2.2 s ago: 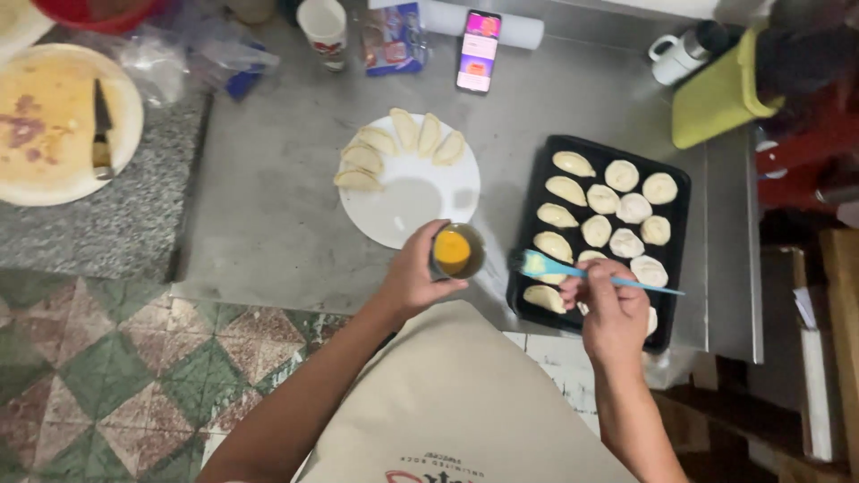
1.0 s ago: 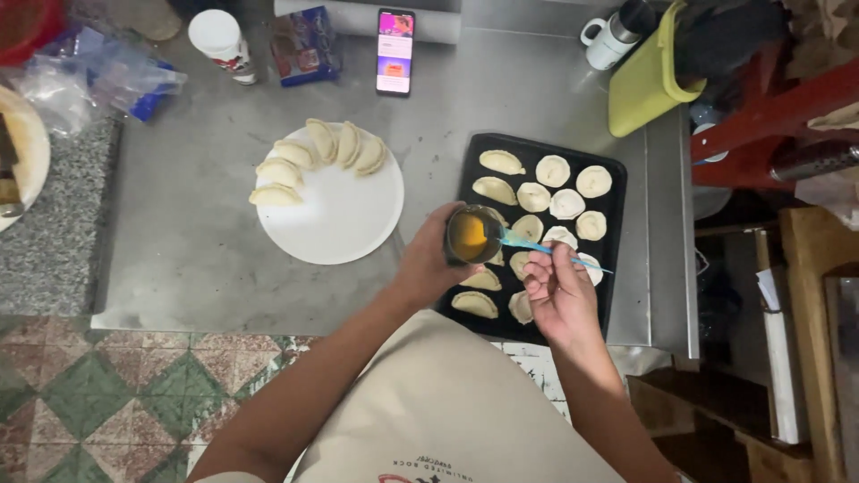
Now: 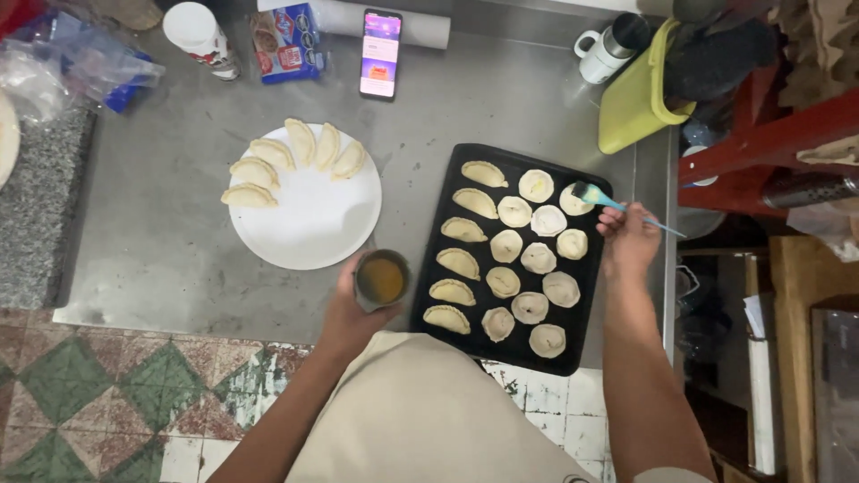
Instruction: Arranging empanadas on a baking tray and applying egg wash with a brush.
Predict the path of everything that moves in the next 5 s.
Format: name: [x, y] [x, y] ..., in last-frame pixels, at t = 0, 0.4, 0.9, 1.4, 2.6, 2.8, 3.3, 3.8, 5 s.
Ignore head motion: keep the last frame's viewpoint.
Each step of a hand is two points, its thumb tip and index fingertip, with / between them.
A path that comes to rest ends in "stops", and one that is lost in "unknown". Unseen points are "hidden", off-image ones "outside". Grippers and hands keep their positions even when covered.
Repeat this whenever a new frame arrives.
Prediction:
small metal cup of egg wash: [383, 278] [385, 279] [381, 285] [374, 285] [353, 282] [352, 283] [356, 284] [365, 284] [374, 283]
blue pastry brush: [623, 209] [642, 229] [622, 214] [569, 185] [567, 206] [565, 193] [599, 229] [586, 231] [619, 262]
left hand: [406, 305]/[367, 248] [406, 311]/[370, 251] [403, 316]/[364, 256] [396, 318]/[356, 256] [375, 314]/[336, 254] [375, 317]/[335, 257] [377, 318]/[338, 257] [384, 317]/[348, 255] [394, 317]/[357, 253]
right hand: [634, 204]/[624, 204] [648, 221]/[639, 219] [627, 209]/[622, 209] [571, 182]/[562, 183] [574, 198]/[565, 209] [567, 190]/[558, 194] [609, 226]/[599, 224] [597, 229]/[588, 227] [631, 259]/[620, 258]

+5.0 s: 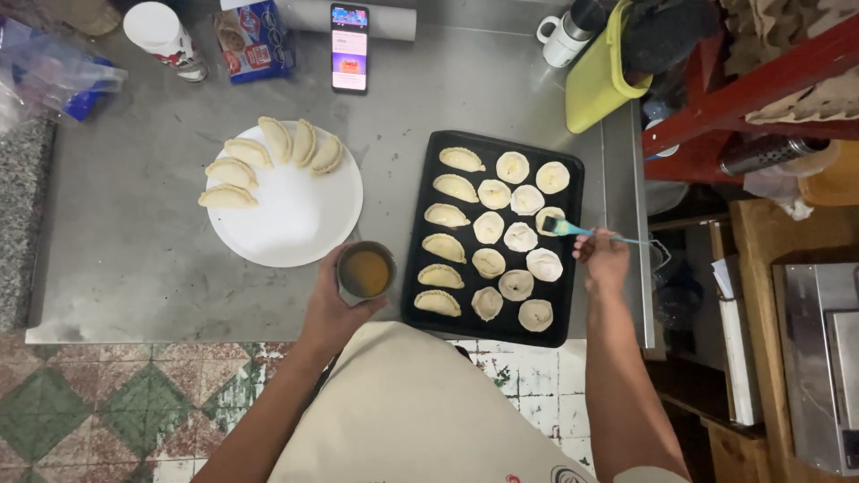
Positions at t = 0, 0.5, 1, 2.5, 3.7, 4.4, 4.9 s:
small metal cup of egg wash: [365, 270] [366, 268] [387, 259] [375, 255] [375, 260] [369, 260] [368, 262]
blue pastry brush: [596, 235] [591, 239] [445, 250] [553, 238] [575, 242] [568, 230] [545, 242]
left hand: [387, 300]/[345, 242] [387, 298]/[347, 237] [400, 289]/[368, 226] [392, 291]/[358, 228] [393, 294]/[360, 231] [389, 296]/[352, 232] [388, 293]/[352, 231]
right hand: [607, 230]/[597, 230] [597, 234]/[587, 234] [442, 246]/[434, 248] [556, 233]/[549, 234] [581, 238]/[574, 239] [571, 225]/[562, 229] [546, 235]/[538, 235]

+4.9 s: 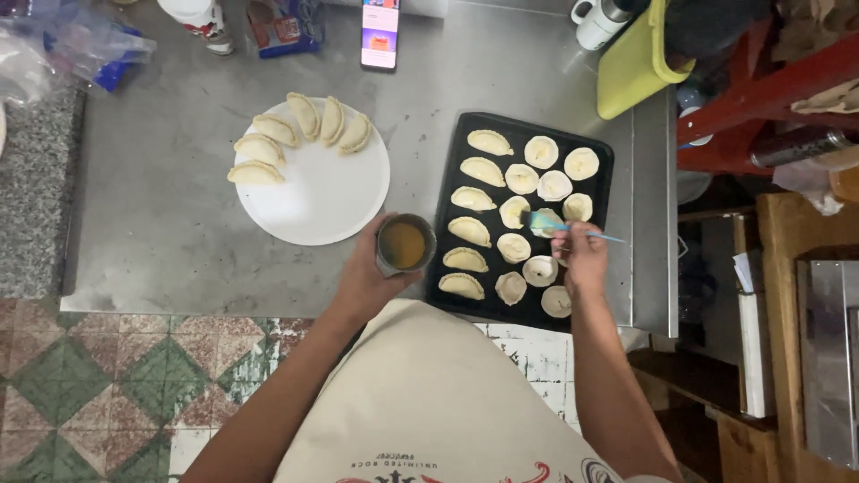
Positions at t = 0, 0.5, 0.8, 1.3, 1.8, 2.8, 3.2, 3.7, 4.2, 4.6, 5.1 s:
small metal cup of egg wash: [404, 243] [407, 242] [411, 245] [415, 248] [418, 251] [401, 243] [405, 238] [421, 235] [398, 240] stops
blue pastry brush: [573, 229] [618, 242] [620, 257] [633, 252] [634, 279] [475, 232] [477, 233] [513, 243] [575, 254] [561, 239] [548, 235]
left hand: [423, 274]/[388, 211] [424, 275]/[393, 209] [428, 281]/[398, 212] [435, 283]/[402, 216] [434, 284]/[404, 215] [415, 276]/[386, 210] [416, 273]/[390, 207] [429, 268]/[407, 200] [412, 274]/[382, 208] stops
right hand: [575, 222]/[567, 222] [623, 237]/[616, 238] [629, 255]/[622, 259] [637, 246]/[625, 252] [640, 271]/[631, 271] [476, 222]/[466, 226] [491, 226]/[481, 227] [538, 238]/[522, 238] [575, 247]/[571, 248] [563, 231]/[558, 234] [548, 228]/[543, 234]

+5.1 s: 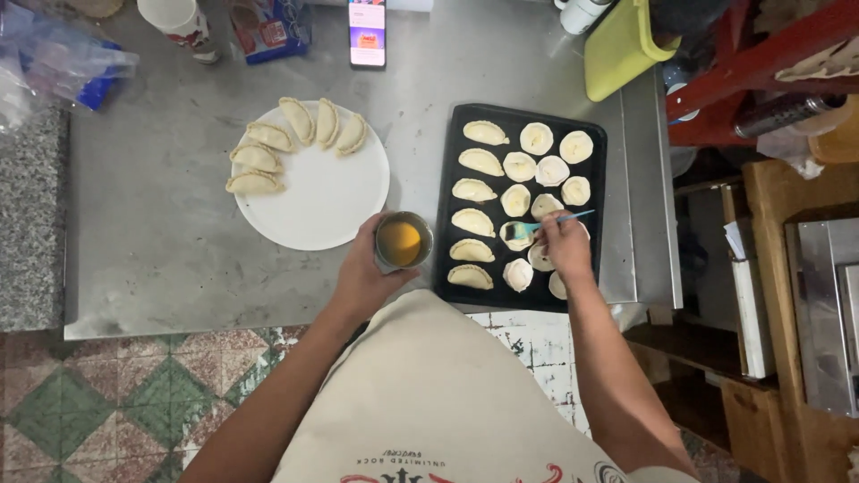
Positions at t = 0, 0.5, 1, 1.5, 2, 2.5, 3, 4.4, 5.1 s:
small metal cup of egg wash: [403, 240] [401, 242] [405, 241] [406, 245] [403, 244] [409, 247] [416, 246] [408, 256] [429, 289]
blue pastry brush: [549, 223] [566, 240] [604, 271] [592, 272] [586, 273] [581, 283] [469, 238] [484, 265] [604, 299]
left hand: [418, 273]/[384, 210] [419, 276]/[383, 212] [424, 277]/[388, 212] [422, 279]/[387, 214] [422, 280]/[386, 213] [423, 281]/[389, 215] [427, 279]/[403, 215] [416, 292]/[393, 222] [444, 325]/[413, 262]
right hand: [549, 215]/[543, 222] [570, 231]/[564, 236] [606, 268]/[598, 267] [599, 266]/[590, 266] [588, 269]/[582, 268] [583, 276]/[578, 278] [464, 235]/[458, 238] [503, 264]/[489, 263] [616, 290]/[600, 290]

